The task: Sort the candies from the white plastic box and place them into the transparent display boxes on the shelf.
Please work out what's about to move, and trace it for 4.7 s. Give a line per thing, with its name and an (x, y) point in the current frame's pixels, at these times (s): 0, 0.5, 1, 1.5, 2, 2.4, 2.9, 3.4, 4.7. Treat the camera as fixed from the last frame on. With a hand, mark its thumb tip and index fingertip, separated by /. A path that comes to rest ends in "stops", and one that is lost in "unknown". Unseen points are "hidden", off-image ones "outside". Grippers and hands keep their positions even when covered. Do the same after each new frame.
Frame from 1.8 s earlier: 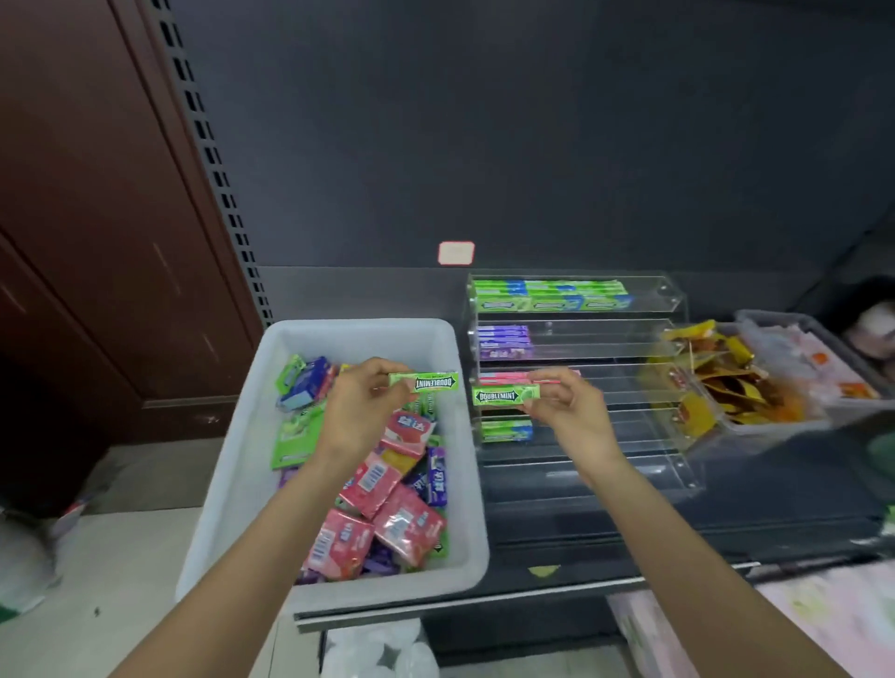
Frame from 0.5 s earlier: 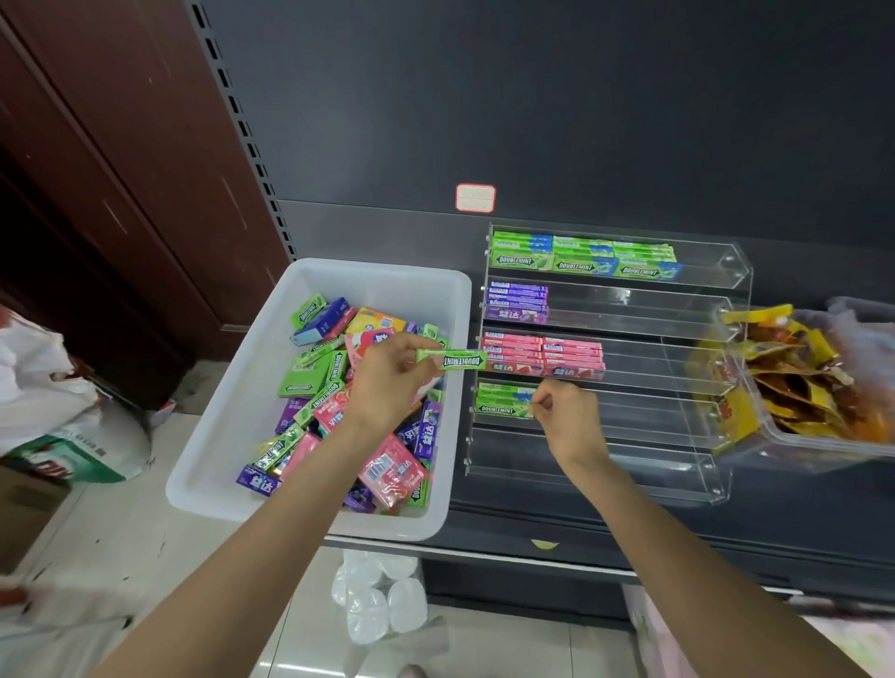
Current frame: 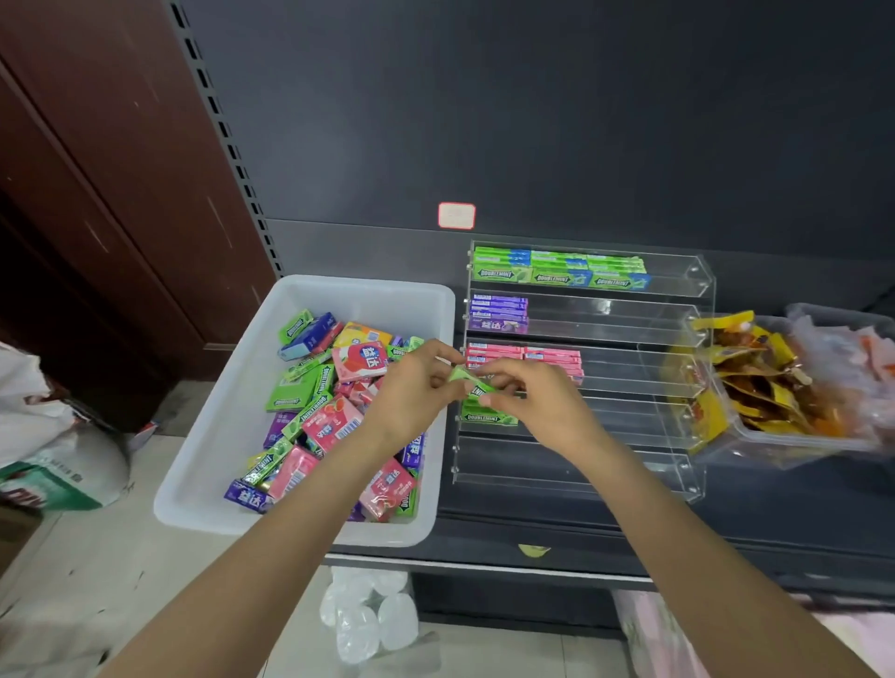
green Doublemint gum pack: (473, 380) (512, 397) (492, 414) (475, 407) hidden hidden hidden hidden hidden
green Doublemint gum pack: (295, 326) (295, 326) (295, 326) (295, 326) (295, 326) (295, 326) (275, 306) (242, 296) (235, 310)
green Doublemint gum pack: hidden hidden hidden hidden hidden hidden hidden (290, 361) (295, 340)
left hand: (471, 381)/(464, 361) (453, 427)/(440, 369) (452, 426)/(439, 369) (430, 402)/(426, 382) (226, 329)/(231, 313) (257, 336)/(268, 303) (253, 330)/(259, 288) (247, 303)/(243, 290) (239, 319)/(239, 300)
right hand: (477, 398)/(470, 371) (510, 404)/(514, 387) (511, 414)/(507, 401) (465, 398)/(459, 384) (295, 341)/(298, 320) (277, 360)/(293, 314) (270, 301)/(277, 307) (317, 345)/(317, 335) (324, 341)/(315, 333)

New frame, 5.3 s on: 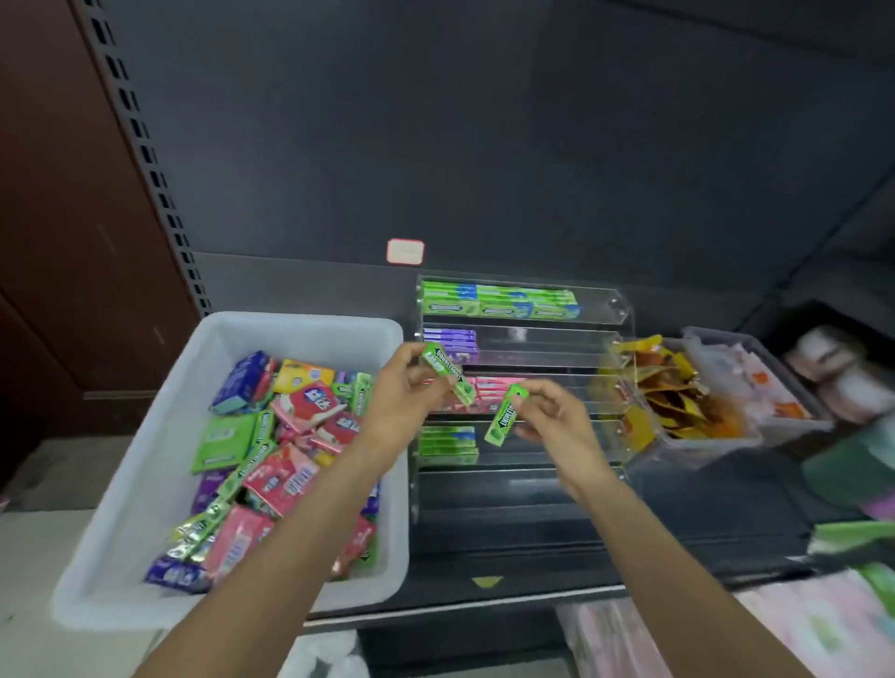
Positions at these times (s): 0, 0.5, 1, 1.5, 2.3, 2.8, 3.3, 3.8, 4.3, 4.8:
green Doublemint gum pack: (447, 372) (465, 403) (453, 408) (469, 412) (507, 447) stops
green Doublemint gum pack: (505, 415) (531, 421) (498, 454) (506, 456) stops
left hand: (455, 379)/(445, 353) (480, 404)/(458, 377) (461, 408)/(443, 383) (481, 419)/(461, 386) (473, 482)/(473, 426) (480, 470)/(477, 422) (310, 408)/(311, 385) (286, 401)/(264, 350) (294, 404)/(272, 355) (321, 382)/(321, 366)
right hand: (510, 398)/(508, 393) (533, 420)/(527, 401) (496, 453)/(482, 442) (510, 423)/(494, 408) (531, 438)/(513, 429) (509, 452)/(500, 423) (393, 403)/(382, 390) (317, 396)/(338, 363) (332, 386)/(339, 362) (365, 345)/(362, 343)

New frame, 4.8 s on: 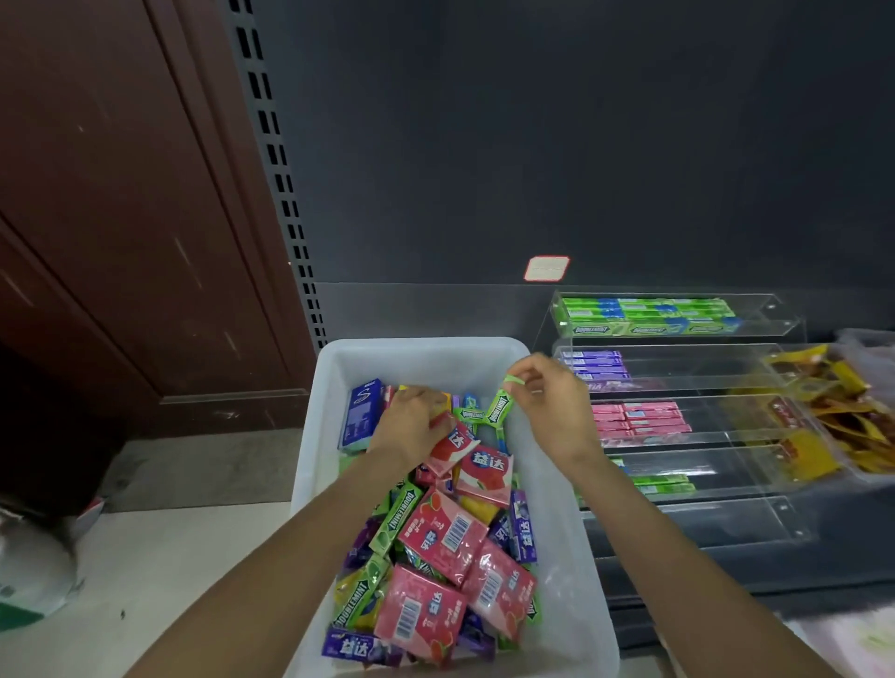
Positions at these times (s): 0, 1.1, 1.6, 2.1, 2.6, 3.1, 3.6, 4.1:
green Doublemint gum pack: (501, 404) (678, 408) (737, 475) (688, 475) (672, 479) (687, 483) (687, 483) hidden
green Doublemint gum pack: hidden (593, 380) (665, 456) (682, 467) (675, 464) (713, 454) (681, 463) (666, 469)
left hand: (452, 416)/(445, 396) (567, 371)/(562, 370) (645, 454)/(636, 435) (658, 463)/(658, 451) (654, 459)/(650, 446) (661, 490)/(652, 449) (650, 523)/(647, 465) (659, 521)/(647, 464)
right hand: (510, 380)/(508, 378) (691, 405)/(691, 393) (738, 466)/(737, 455) (704, 472)/(688, 463) (680, 475)/(663, 458) (735, 460)/(724, 449) (712, 463)/(694, 445) (681, 484)/(670, 449)

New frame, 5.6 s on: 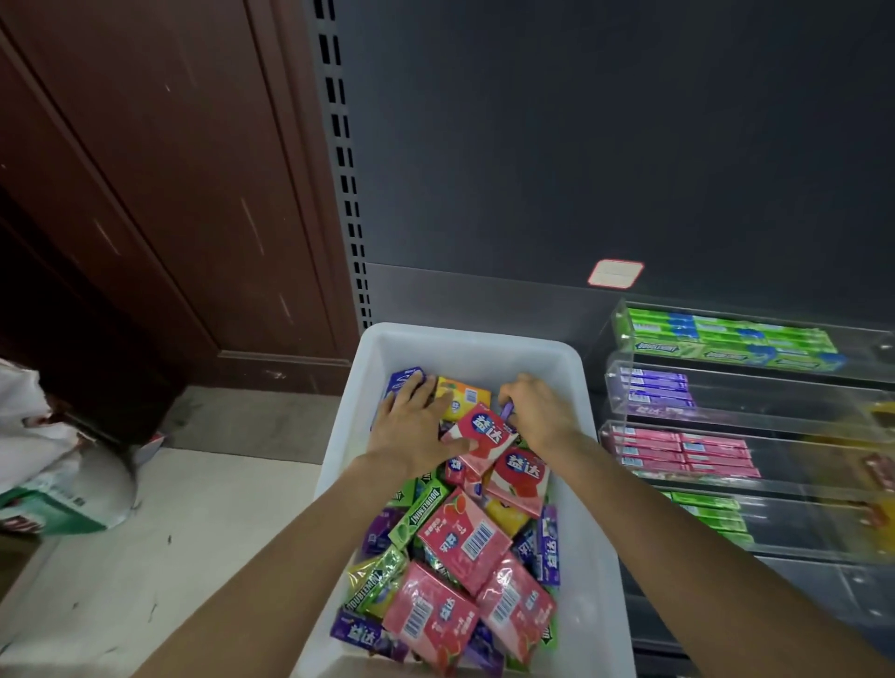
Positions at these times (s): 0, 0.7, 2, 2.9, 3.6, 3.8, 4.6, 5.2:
purple Extra gum pack: (506, 411) (592, 376) (612, 399) (746, 381) (719, 389) stops
green and blue Doublemint gum pack: hidden hidden (536, 450) (664, 357) (718, 370) (735, 368) (801, 507) (789, 551)
left hand: (471, 436)/(451, 383) (529, 431)/(519, 387) (549, 456)/(542, 431) (654, 334)/(638, 344) (705, 349)/(693, 359) (714, 352)/(713, 357) (756, 525)/(744, 498) (718, 583)/(734, 511)
right hand: (507, 407)/(504, 407) (604, 371)/(621, 369) (628, 393)/(646, 391) (771, 388)/(776, 375) (757, 391)/(750, 380) (754, 393)/(744, 394) (824, 524)/(816, 509) (793, 555)/(774, 532)

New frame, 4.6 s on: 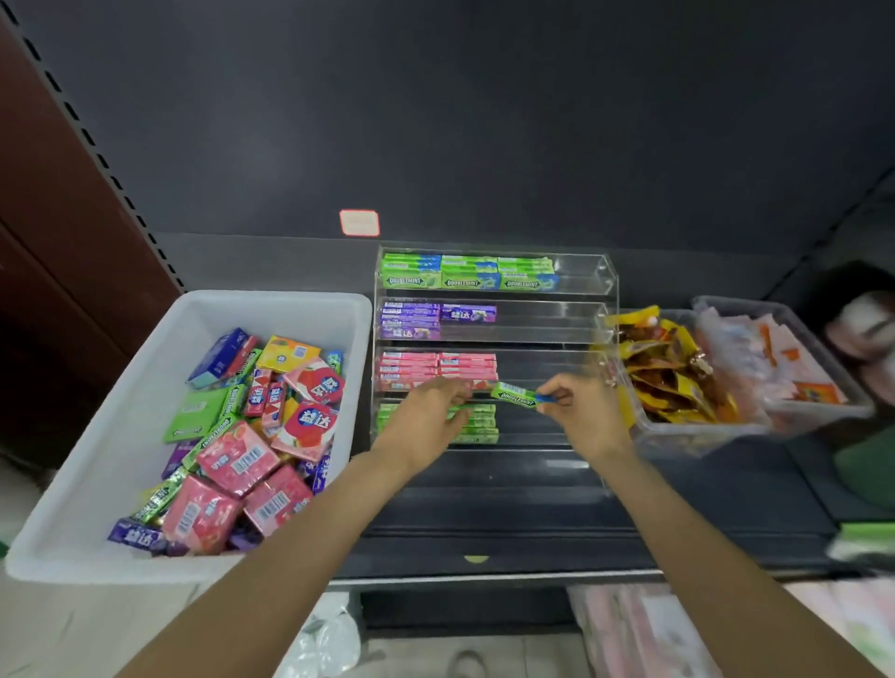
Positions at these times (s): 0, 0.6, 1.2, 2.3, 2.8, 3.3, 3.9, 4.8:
green and blue Doublemint gum pack: (522, 396) (522, 435) stops
green Doublemint gum pack: hidden hidden hidden (197, 433) (120, 376) (113, 377) (370, 372) (476, 392)
green and blue Doublemint gum pack: (231, 405) (231, 405) (231, 405) (231, 405) (231, 405) (225, 405) (451, 388) (520, 428)
left hand: (467, 408)/(471, 392) (461, 467)/(473, 407) (456, 447)/(456, 404) (194, 450)/(195, 431) (118, 387)/(128, 372) (105, 386)/(115, 374) (355, 380)/(362, 364) (461, 401)/(462, 384)
right hand: (539, 407)/(535, 397) (523, 438)/(519, 425) (517, 428)/(507, 401) (226, 468)/(256, 410) (208, 421)/(229, 371) (224, 417)/(228, 397) (459, 401)/(453, 375) (524, 423)/(511, 413)

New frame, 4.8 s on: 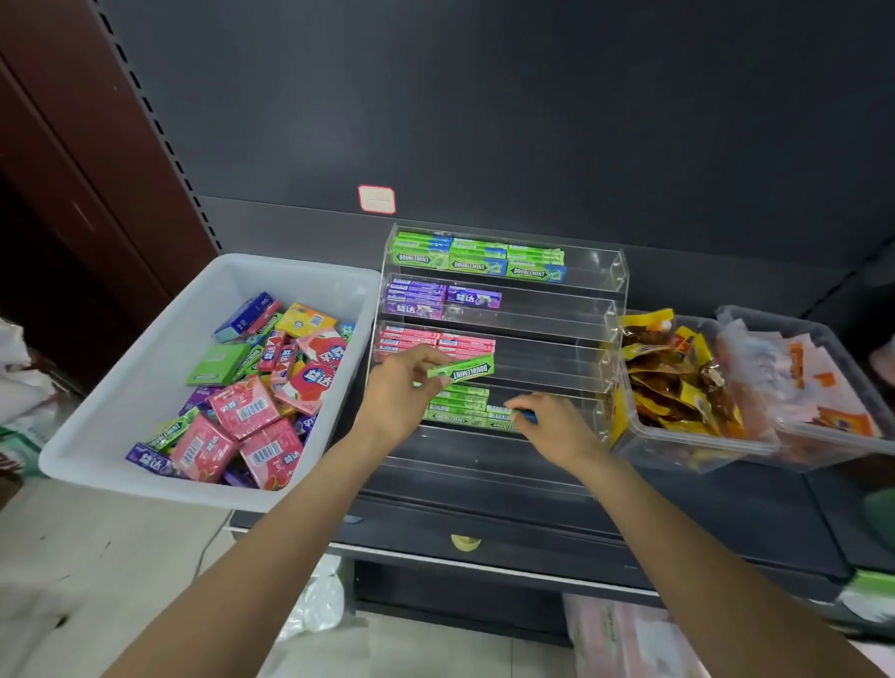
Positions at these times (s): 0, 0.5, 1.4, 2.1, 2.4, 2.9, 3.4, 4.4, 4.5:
green Doublemint gum pack: (461, 369) (511, 374) (509, 406) (517, 404) stops
pink Extra gum pack: (284, 363) (284, 363) (284, 363) (284, 363) (284, 363) (284, 363) (297, 347) (331, 305) (361, 307)
pink Extra gum pack: (270, 351) (270, 351) (270, 351) (270, 351) (270, 351) (270, 351) (270, 351) (284, 307) (309, 293)
left hand: (446, 376)/(449, 361) (499, 386)/(502, 369) (450, 440)/(464, 383) (286, 357)/(289, 335) (190, 355)/(197, 336) (233, 374)/(234, 333) (232, 356)/(245, 334) (277, 290)/(282, 280) (299, 278)/(301, 266)
right hand: (513, 410)/(503, 399) (516, 384)/(505, 382) (508, 408)/(508, 391) (364, 364)/(366, 346) (259, 343)/(268, 325) (264, 373)/(277, 327) (272, 357)/(288, 330) (323, 300)/(330, 267) (352, 303)/(359, 277)

